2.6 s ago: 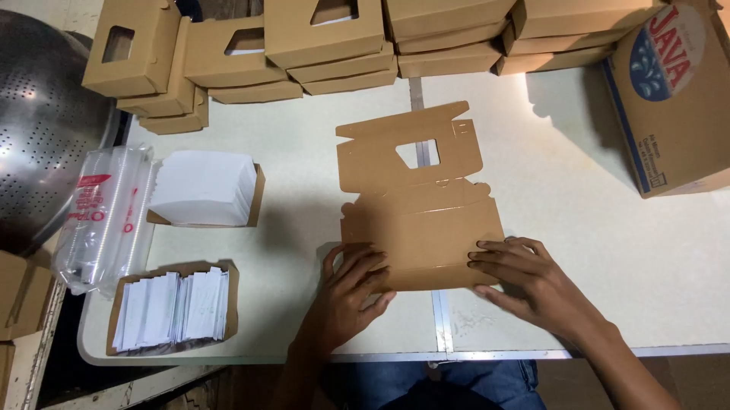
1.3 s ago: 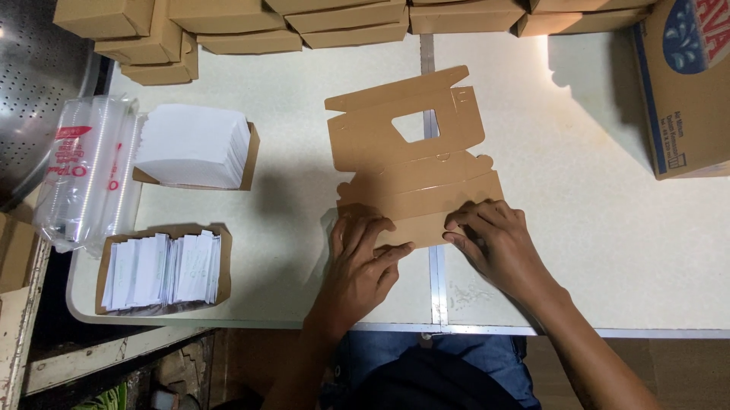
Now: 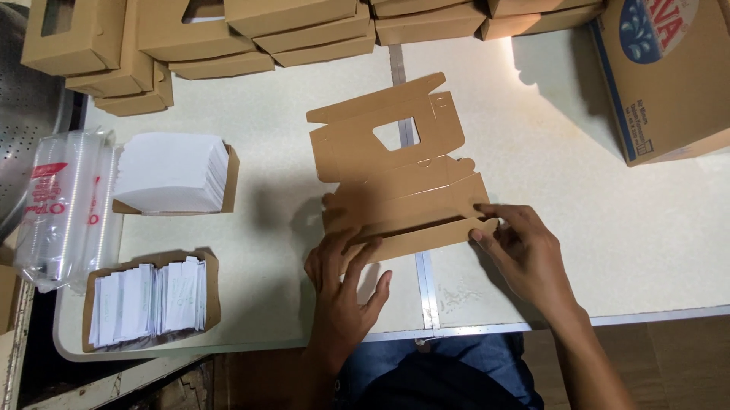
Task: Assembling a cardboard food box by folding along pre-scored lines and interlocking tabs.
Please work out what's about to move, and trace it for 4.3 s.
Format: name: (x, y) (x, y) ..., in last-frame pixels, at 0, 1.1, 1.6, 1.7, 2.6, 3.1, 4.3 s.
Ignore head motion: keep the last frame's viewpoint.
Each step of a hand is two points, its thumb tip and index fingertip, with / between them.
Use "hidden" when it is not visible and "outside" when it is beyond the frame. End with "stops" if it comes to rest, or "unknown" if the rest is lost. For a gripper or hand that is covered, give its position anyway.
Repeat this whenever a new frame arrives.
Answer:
brown cardboard food box blank with window: (394, 173) (387, 203) (389, 205) (389, 206) (384, 198) (386, 195) (375, 213)
left hand: (386, 270)/(379, 242) (419, 309)/(417, 293) (407, 322)/(415, 291) (383, 319)/(401, 288) (402, 286)/(399, 268) (426, 292)/(412, 288) (404, 257)/(402, 262)
right hand: (477, 235)/(479, 208) (489, 248)/(493, 232) (468, 276)/(476, 248) (479, 271)/(480, 243) (476, 247)/(484, 223) (477, 248)/(484, 217) (490, 193)/(482, 176)

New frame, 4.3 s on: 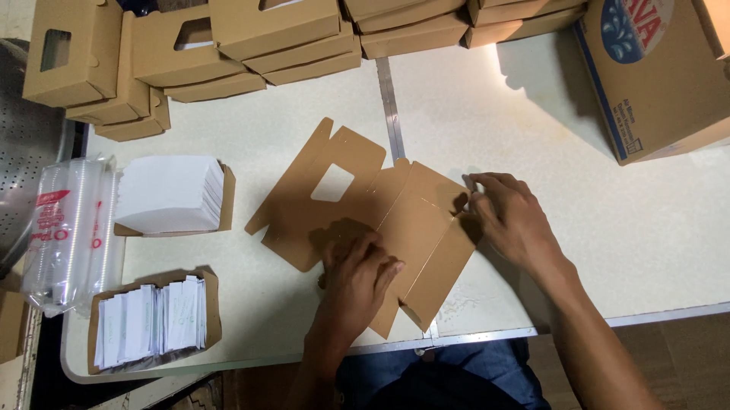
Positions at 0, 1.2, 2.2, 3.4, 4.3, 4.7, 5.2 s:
brown cardboard food box blank with window: (367, 222) (359, 224) (361, 225) (390, 198) (383, 202) (385, 200) (400, 199)
left hand: (397, 265)/(396, 270) (417, 240)/(418, 164) (417, 227)/(407, 188) (426, 250)/(422, 228) (416, 243)/(407, 213) (417, 243)/(401, 210) (402, 286)/(394, 231)
right hand: (479, 197)/(471, 181) (446, 228)/(432, 199) (435, 237)/(433, 211) (460, 270)/(460, 256) (449, 255)/(457, 205) (443, 254)/(450, 201) (440, 262)/(437, 224)

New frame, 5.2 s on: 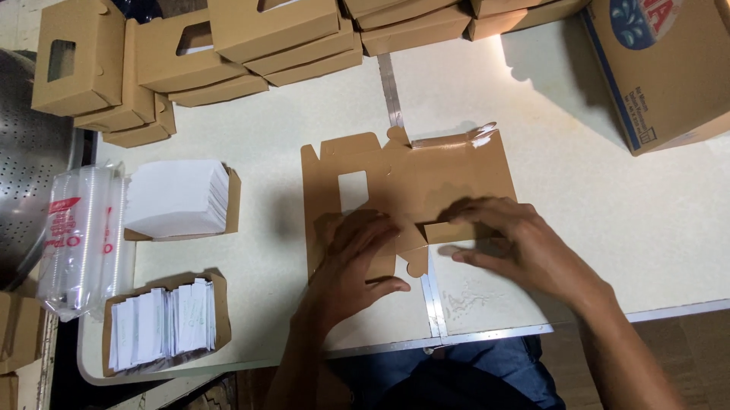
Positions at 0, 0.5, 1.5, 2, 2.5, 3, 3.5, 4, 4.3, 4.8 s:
brown cardboard food box blank with window: (405, 199) (406, 192) (408, 196) (400, 222) (409, 235) (405, 234) (405, 234) (405, 234) (406, 235) (411, 234)
left hand: (409, 287)/(400, 231) (415, 264)/(410, 247) (404, 233)/(386, 204) (365, 246)/(376, 206) (386, 228)/(389, 213) (383, 234)/(391, 215) (382, 235)/(391, 213) (383, 232)/(391, 213) (382, 232)/(391, 214) (370, 251)/(339, 225)
right hand: (447, 263)/(443, 224) (454, 260)/(468, 253) (451, 264)/(449, 254) (426, 338)/(409, 301) (470, 196)/(476, 194) (435, 200)/(441, 187) (460, 213)/(456, 176) (461, 210)/(445, 187) (459, 217)/(452, 187) (476, 229)/(482, 198)

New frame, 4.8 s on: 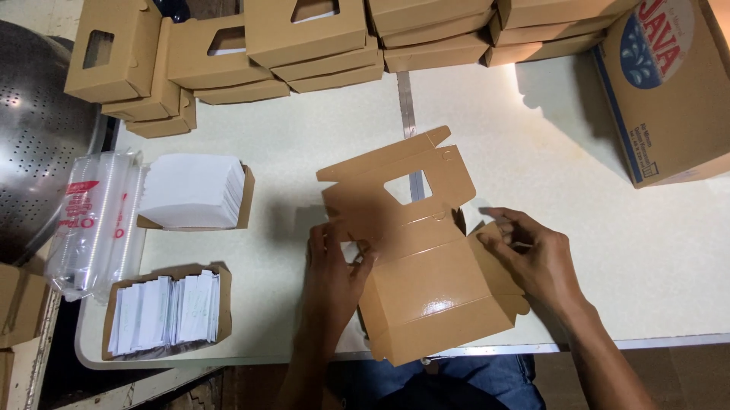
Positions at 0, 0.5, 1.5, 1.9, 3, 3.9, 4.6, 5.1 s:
brown cardboard food box blank with window: (417, 243) (422, 246) (425, 243) (431, 249) (443, 255) (424, 228) (426, 229) (427, 236)
left hand: (376, 256)/(349, 228) (361, 255)/(359, 242) (369, 251)/(368, 245) (374, 262)/(372, 254) (363, 232)/(388, 217) (409, 218)/(399, 179) (344, 256)/(370, 216) (348, 242)/(368, 218)
right hand: (481, 243)/(488, 214) (465, 244)/(472, 227) (486, 253)/(491, 232) (472, 253)/(477, 240) (512, 194)/(489, 168) (428, 213)/(437, 179) (513, 239)/(500, 200) (523, 225)/(511, 192)

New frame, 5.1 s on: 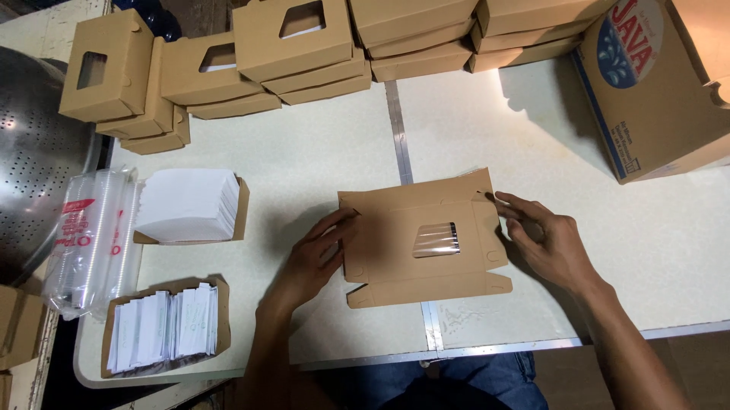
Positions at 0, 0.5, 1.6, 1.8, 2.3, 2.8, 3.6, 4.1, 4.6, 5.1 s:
brown cardboard food box blank with window: (420, 239) (423, 222) (424, 256) (424, 258) (424, 263) (427, 263) (433, 261) (439, 265) (432, 296) (432, 293)
left hand: (343, 248)/(362, 223) (341, 198)/(337, 223) (361, 212)/(381, 212) (345, 215)/(379, 213) (395, 227)/(394, 217) (440, 257)/(431, 210) (379, 300)/(389, 217) (365, 191)/(368, 188) (379, 211)/(379, 191) (382, 203)/(380, 198)
right hand: (512, 225)/(500, 193) (497, 189)/(496, 186) (476, 216)/(458, 204) (479, 219)/(453, 206) (495, 229)/(456, 213) (495, 228)/(457, 211) (480, 304)/(475, 207) (493, 173)/(494, 181) (465, 201)/(465, 172) (456, 202)/(453, 185)

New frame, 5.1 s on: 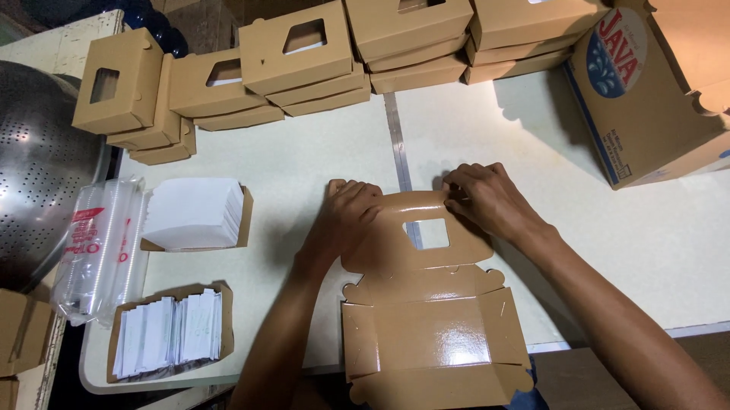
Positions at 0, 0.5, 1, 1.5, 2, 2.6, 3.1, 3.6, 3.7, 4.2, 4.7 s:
brown cardboard food box blank with window: (431, 296) (436, 297) (435, 300) (434, 300) (440, 297) (439, 296) (436, 293) (441, 294) (442, 291) (440, 280) (438, 287)
left hand: (381, 209)/(380, 204) (375, 216)/(382, 213) (379, 244)/(386, 222) (387, 248)/(384, 226) (382, 221)/(381, 207) (426, 194)/(422, 195) (423, 199)/(420, 197) (432, 202)/(431, 200) (429, 202)/(427, 194) (365, 192)/(357, 185) (371, 201)/(385, 185)
right hand: (453, 208)/(450, 191) (452, 208)/(444, 201) (459, 222)/(445, 213) (463, 226)/(444, 210) (468, 197)/(464, 192) (439, 213)/(438, 198) (450, 219)/(427, 199) (438, 203)/(435, 195) (444, 198)/(441, 190) (460, 197)/(467, 180) (453, 196)/(452, 188)

